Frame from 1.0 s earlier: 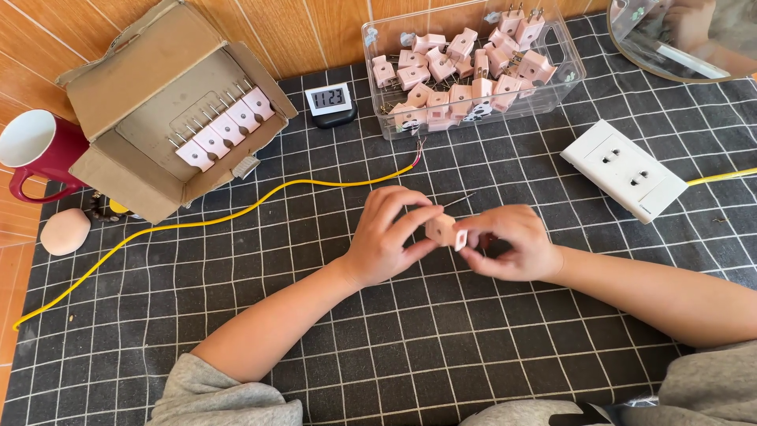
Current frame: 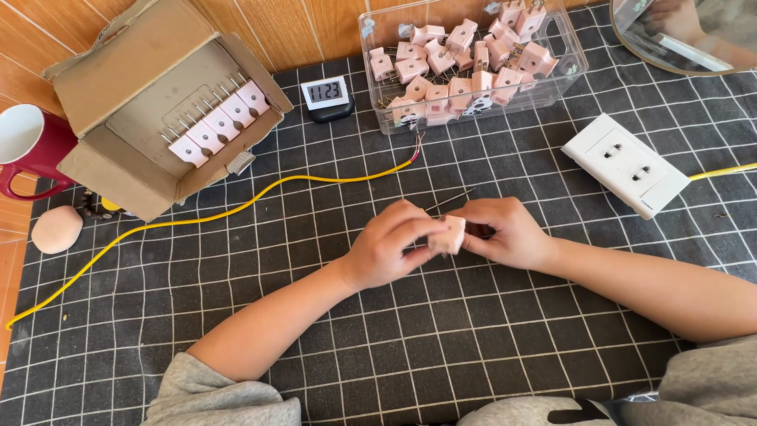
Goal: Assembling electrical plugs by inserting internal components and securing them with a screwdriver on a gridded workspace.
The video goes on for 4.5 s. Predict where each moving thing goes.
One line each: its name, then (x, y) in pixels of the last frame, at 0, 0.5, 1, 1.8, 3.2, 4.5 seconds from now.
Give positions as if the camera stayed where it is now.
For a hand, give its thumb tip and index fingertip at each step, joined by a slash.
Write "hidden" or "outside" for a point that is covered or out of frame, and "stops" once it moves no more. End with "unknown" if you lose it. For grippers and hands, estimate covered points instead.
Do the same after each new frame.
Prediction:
pink two-pin plug: (447, 234) (452, 250) (446, 236) (448, 221) (461, 204) (480, 178)
left hand: (445, 243)/(447, 226) (452, 258)/(451, 238) (445, 243)/(448, 225) (434, 231)/(445, 197) (431, 224)/(445, 189) (416, 220)/(435, 208)
right hand: (452, 230)/(444, 220) (449, 258)/(452, 246) (452, 253)/(467, 231) (465, 235)/(462, 211) (469, 220)/(463, 188) (502, 184)/(473, 155)

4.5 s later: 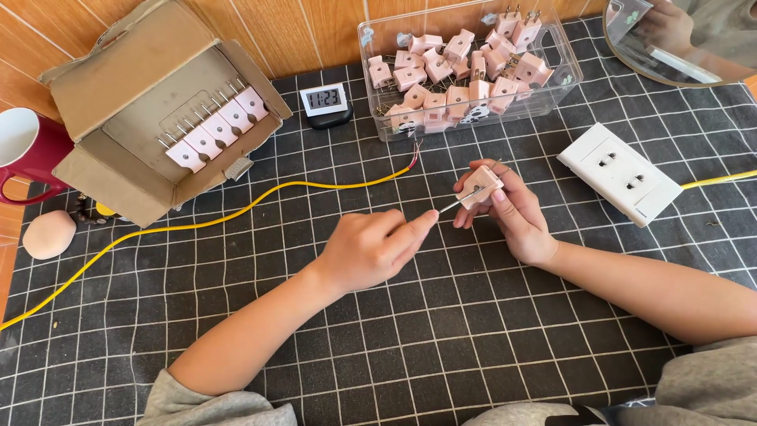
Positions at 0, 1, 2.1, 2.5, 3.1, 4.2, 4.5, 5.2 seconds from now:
yellow-handled screwdriver: (435, 214) (421, 211) (417, 219) (416, 216) (413, 210) (416, 208) (409, 208) (419, 215)
left hand: (416, 228)/(434, 217) (414, 218)/(432, 207) (415, 214)/(429, 207) (412, 210)/(425, 204) (405, 209)/(418, 204) (409, 206)/(423, 199) (403, 205)/(417, 200) (410, 224)/(422, 217)
right hand: (501, 194)/(471, 165) (497, 199)/(473, 167) (490, 206)/(470, 171) (490, 205)/(471, 170) (489, 207)/(473, 173) (491, 203)/(475, 172) (484, 205)/(470, 172) (479, 213)/(469, 180)

